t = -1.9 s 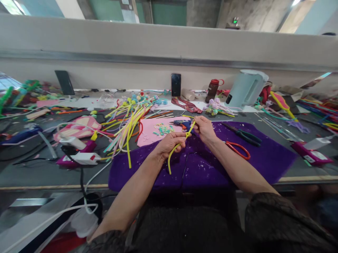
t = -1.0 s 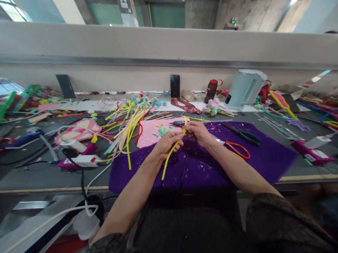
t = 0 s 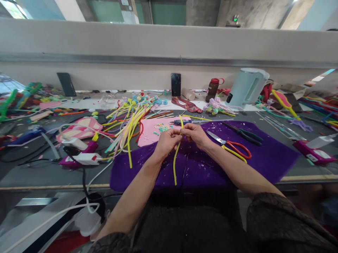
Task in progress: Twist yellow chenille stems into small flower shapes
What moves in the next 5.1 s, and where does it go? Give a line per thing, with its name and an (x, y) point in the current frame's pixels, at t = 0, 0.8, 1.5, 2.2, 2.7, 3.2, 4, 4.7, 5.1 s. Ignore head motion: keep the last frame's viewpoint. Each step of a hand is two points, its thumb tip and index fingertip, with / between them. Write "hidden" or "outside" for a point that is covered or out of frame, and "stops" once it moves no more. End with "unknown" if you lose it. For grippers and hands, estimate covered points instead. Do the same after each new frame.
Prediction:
yellow chenille stem: (178, 145) (177, 147) (176, 148) (178, 148) (177, 149) (180, 144) (177, 142) (180, 123) (175, 128)
left hand: (184, 137)/(183, 136) (185, 135)/(184, 139) (183, 136)/(180, 144) (182, 138)/(180, 146) (182, 141)/(179, 148) (184, 135)/(184, 140) (182, 134)/(180, 138) (188, 138)/(189, 133) (182, 131)/(180, 129)
right hand: (182, 131)/(184, 133) (183, 130)/(186, 134) (183, 131)/(187, 134) (183, 132)/(187, 135) (182, 134)/(185, 137) (186, 126)/(190, 131) (182, 132)/(181, 133) (190, 120)/(189, 122) (184, 128)/(183, 129)

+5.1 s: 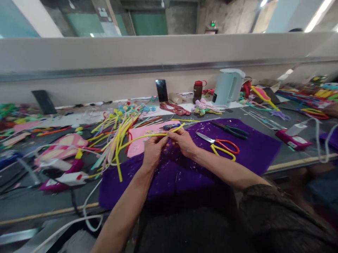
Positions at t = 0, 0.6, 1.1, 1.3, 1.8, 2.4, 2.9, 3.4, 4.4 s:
yellow chenille stem: (161, 136) (168, 138) (168, 140) (165, 136) (166, 134) (168, 132) (167, 133) (169, 132) (169, 131)
left hand: (168, 138)/(168, 135) (164, 139)/(164, 141) (166, 139)/(166, 141) (167, 140)/(166, 142) (169, 141)/(169, 141) (167, 139)/(168, 142) (168, 142)/(169, 144) (168, 141)/(170, 142) (169, 139)/(169, 141)
right hand: (169, 134)/(169, 135) (168, 141)/(165, 136) (173, 141)/(168, 141) (172, 142)/(168, 142) (170, 141)/(170, 141) (171, 140)/(167, 140) (169, 142)/(169, 141) (169, 140)/(170, 139) (171, 136)/(172, 137)

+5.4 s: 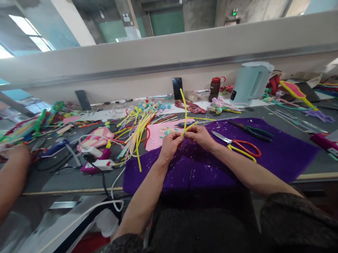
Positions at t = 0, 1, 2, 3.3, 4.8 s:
yellow chenille stem: (185, 126) (187, 126) (187, 129) (190, 127) (199, 136)

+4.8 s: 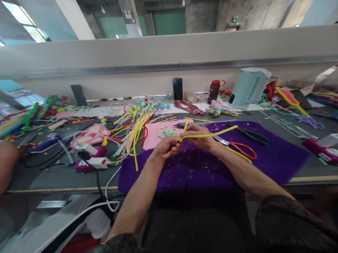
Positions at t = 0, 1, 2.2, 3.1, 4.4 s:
yellow chenille stem: (198, 136) (192, 126) (186, 136) (189, 130) (191, 150)
right hand: (185, 138)/(181, 137) (188, 137)/(189, 138) (185, 137)/(181, 131) (186, 135)/(185, 138) (186, 139)/(182, 125)

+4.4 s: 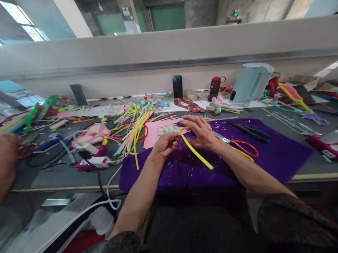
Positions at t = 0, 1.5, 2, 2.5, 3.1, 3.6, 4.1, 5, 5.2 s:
yellow chenille stem: (192, 148) (197, 126) (195, 128) (186, 124) (185, 136) (186, 127) (188, 127) (186, 130) (182, 132)
left hand: (178, 134)/(178, 136) (183, 134)/(182, 135) (182, 134)/(182, 134) (179, 133)/(178, 135) (182, 135)/(180, 137) (183, 134)/(182, 135) (180, 129)/(183, 134) (185, 137)/(185, 137) (181, 134)/(180, 136)
right hand: (187, 137)/(182, 123) (185, 135)/(185, 138) (184, 134)/(183, 137) (187, 133)/(184, 136) (184, 137)/(182, 134) (186, 133)/(188, 137) (186, 130)/(189, 133) (185, 134)/(187, 138) (188, 130)/(188, 130)

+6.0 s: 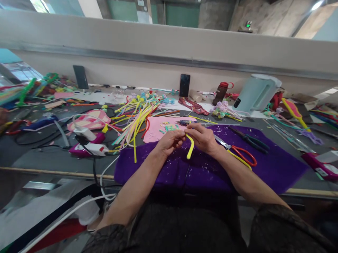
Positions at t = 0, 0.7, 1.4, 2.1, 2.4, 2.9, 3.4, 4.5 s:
yellow chenille stem: (191, 142) (195, 122) (199, 120) (198, 119) (199, 119) (190, 136) (193, 128) (184, 129)
left hand: (185, 134)/(185, 135) (188, 133)/(185, 135) (184, 127)/(188, 131) (188, 135)/(185, 138) (187, 136)/(186, 137) (185, 135)/(183, 137) (188, 135)/(187, 136) (185, 134)/(184, 136)
right hand: (190, 136)/(185, 132) (190, 134)/(188, 135) (190, 131)/(192, 134) (189, 135)/(192, 138) (189, 134)/(191, 138) (190, 139)/(184, 135) (191, 133)/(190, 136) (192, 134)/(189, 131)

